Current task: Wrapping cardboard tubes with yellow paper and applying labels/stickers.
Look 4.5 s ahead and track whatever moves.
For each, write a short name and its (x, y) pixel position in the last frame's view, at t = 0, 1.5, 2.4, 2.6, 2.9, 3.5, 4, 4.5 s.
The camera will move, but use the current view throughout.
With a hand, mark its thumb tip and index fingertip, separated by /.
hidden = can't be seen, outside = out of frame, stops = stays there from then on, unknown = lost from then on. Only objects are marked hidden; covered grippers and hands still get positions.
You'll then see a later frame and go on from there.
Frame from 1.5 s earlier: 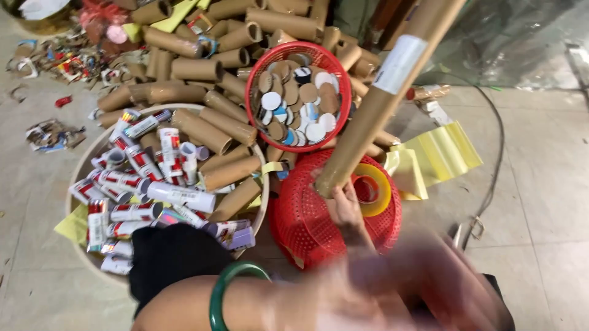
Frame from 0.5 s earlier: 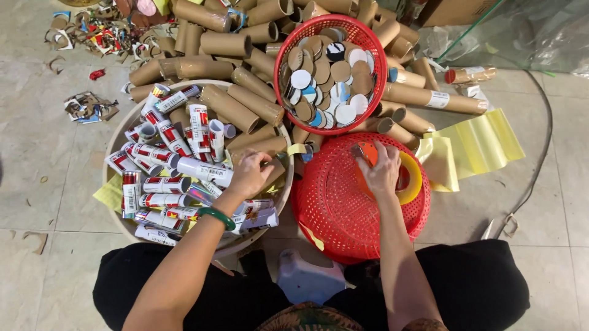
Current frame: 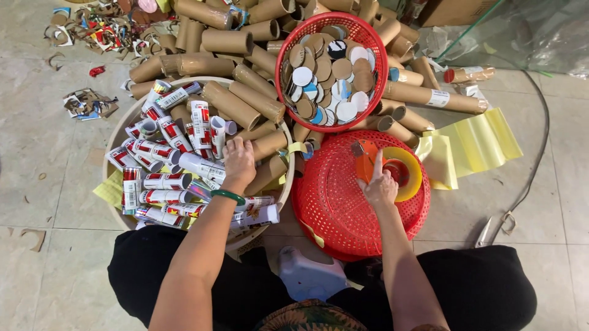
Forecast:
short cardboard tube: (265, 145) (344, 159) (337, 194) stops
large yellow paper sheet: (276, 182) (276, 182) (269, 153) (278, 144) (290, 142) (316, 152) (305, 153) (296, 132)
left hand: (250, 155)/(249, 140) (257, 159)/(257, 163) (266, 138)/(260, 139) (274, 140)/(272, 141) (293, 151)/(285, 152) (286, 158)/(296, 140) (290, 134)/(285, 132) (281, 142)/(279, 132)
right hand: (357, 183)/(384, 151) (343, 183)/(348, 161) (310, 166)/(315, 149) (296, 169)/(304, 141) (300, 164)/(309, 141) (339, 147)/(338, 149) (329, 152)/(329, 151) (330, 147)/(328, 144)

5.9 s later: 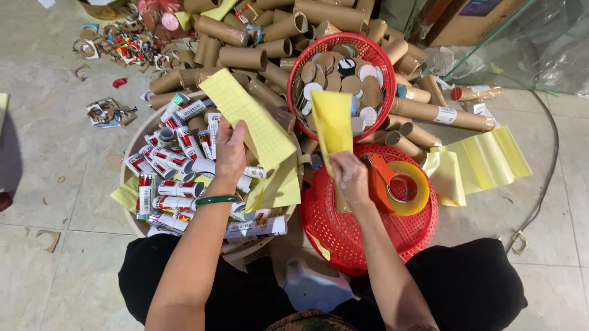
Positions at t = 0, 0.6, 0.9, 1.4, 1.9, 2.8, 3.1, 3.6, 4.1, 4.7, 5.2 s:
large yellow paper sheet: (248, 118) (294, 148) (307, 157) (342, 152) (367, 149) (346, 156) (350, 160) (341, 154) (321, 154) (306, 156) (310, 159)
small yellow paper sheet: (332, 124) (340, 131) (343, 146) (336, 155) (331, 161) (324, 166) (320, 170) (350, 130) (355, 137) (360, 135) (360, 135)
rolled red and white sticker: hidden hidden hidden hidden hidden (237, 167) (279, 153) (315, 158) (315, 161) (331, 165) (335, 168)
white printed label: hidden hidden hidden hidden hidden hidden (277, 149) (316, 148) (316, 151) (332, 162) (336, 163)
left hand: (243, 124)/(242, 114) (276, 142)/(282, 134) (298, 148)/(303, 133) (343, 218)/(359, 183) (306, 174)/(294, 167) (253, 174)/(252, 169) (275, 143)/(270, 136) (319, 158)/(317, 149) (324, 166)/(311, 145) (337, 181)/(332, 155) (341, 166)/(343, 161)
right hand: (334, 157)/(331, 155) (384, 144)/(336, 136) (331, 163)/(327, 151) unknown

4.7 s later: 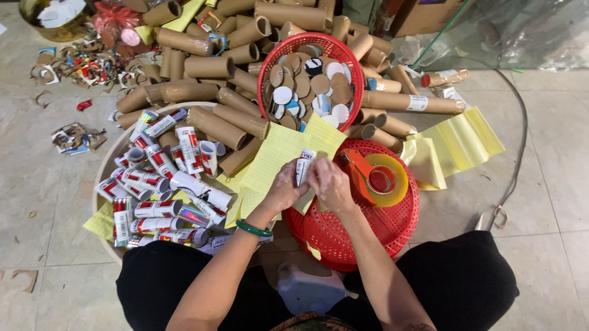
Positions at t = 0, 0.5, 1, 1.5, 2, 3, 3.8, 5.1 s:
large yellow paper sheet: (279, 163) (283, 165) (284, 165) (287, 168) (289, 166) (335, 152) (352, 163) (339, 138)
rolled red and white sticker: (304, 169) (308, 172) (319, 176) (315, 169) (294, 161) (327, 162) (336, 163) (323, 139)
white printed label: (305, 165) (309, 166) (325, 161) (331, 164) (352, 172) (347, 190) stops
left hand: (311, 184)/(304, 159) (314, 169)/(316, 164) (328, 168)/(332, 161) (332, 180)/(327, 170) (303, 161)/(298, 156) (327, 166)/(319, 157) (334, 155)/(327, 156) (338, 148)/(338, 137)
right hand: (310, 173)/(314, 170) (349, 173)/(352, 172) (329, 171)/(331, 156) (338, 166)/(338, 161) (344, 174)/(354, 157) (349, 183)/(347, 178) (357, 181)/(362, 175) (344, 169)/(352, 150)

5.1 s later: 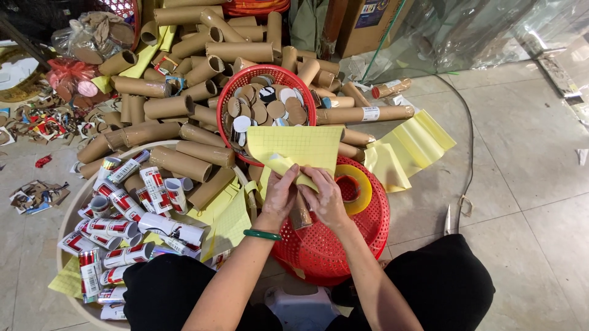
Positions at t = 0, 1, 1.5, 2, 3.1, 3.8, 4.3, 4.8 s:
large yellow paper sheet: (293, 158) (278, 170) (277, 172) (265, 167) (262, 175) (254, 173) (254, 173) (222, 161)
left hand: (294, 167)/(293, 157) (266, 153)/(265, 148) (265, 153)/(260, 146) (258, 152)/(252, 146) (245, 154)/(253, 158) (247, 155)/(252, 161) (258, 157)/(253, 158) (236, 156)/(222, 154)
right hand: (301, 187)/(305, 167) (306, 188)/(305, 176) (315, 179)/(309, 174) (282, 204)/(289, 172) (294, 192)/(289, 179) (295, 198)/(290, 178) (294, 194)/(292, 193) (290, 216)/(297, 176)

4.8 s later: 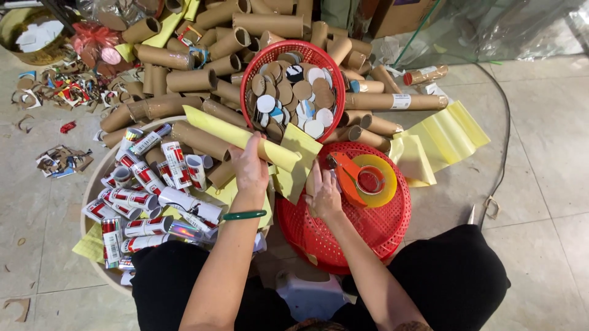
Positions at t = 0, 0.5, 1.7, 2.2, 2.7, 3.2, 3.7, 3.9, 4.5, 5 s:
large yellow paper sheet: (242, 138) (242, 131) (282, 119) (282, 113) (315, 160) (318, 184) (316, 185) (319, 193) (321, 192) (307, 176)
left hand: (256, 134)/(242, 131) (254, 127)/(244, 126) (305, 140)/(291, 123) (306, 139)/(291, 121) (329, 184)/(322, 163) (335, 197)/(321, 166) (328, 207)/(324, 176) (334, 209)/(331, 181) (325, 189)/(329, 180) (305, 175)/(310, 169)
right hand: (306, 200)/(316, 159) (317, 186)/(334, 155) (311, 209)/(308, 177) (321, 191)/(313, 165) (320, 191)/(325, 164) (327, 180)/(321, 171) (329, 173)/(326, 172) (321, 188)/(324, 176) (326, 187)/(324, 174) (334, 168)/(331, 160)

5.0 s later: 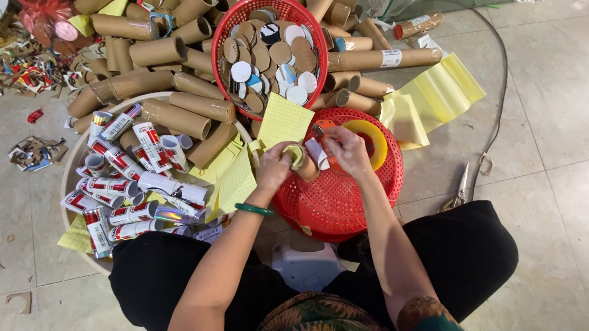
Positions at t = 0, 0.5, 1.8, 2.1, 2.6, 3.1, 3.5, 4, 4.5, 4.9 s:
short cardboard tube: (302, 163) (296, 153) (307, 176) stops
white printed label: (317, 154) (313, 150) (286, 130) (285, 127) (287, 126) (303, 126) (305, 150) (306, 128) (362, 112) (316, 119)
white label backing paper: hidden hidden hidden hidden hidden hidden hidden (284, 122) (260, 105) hidden
left hand: (291, 153)/(297, 147) (313, 161)/(286, 136) (290, 131)/(289, 124) (289, 126)/(287, 120) (290, 126)/(287, 121) (301, 131)/(276, 107) (308, 142)/(309, 135) (265, 121)/(267, 123) (229, 114)/(231, 113) (311, 139)/(315, 136)
right hand: (322, 144)/(318, 135) (317, 155)/(312, 148) (318, 138)/(313, 134) (312, 141)/(310, 142) (310, 145)/(308, 143) (311, 144)/(310, 145) (314, 144)/(312, 142) (327, 140)/(327, 138) (365, 122)/(366, 125) (325, 131)/(318, 122)

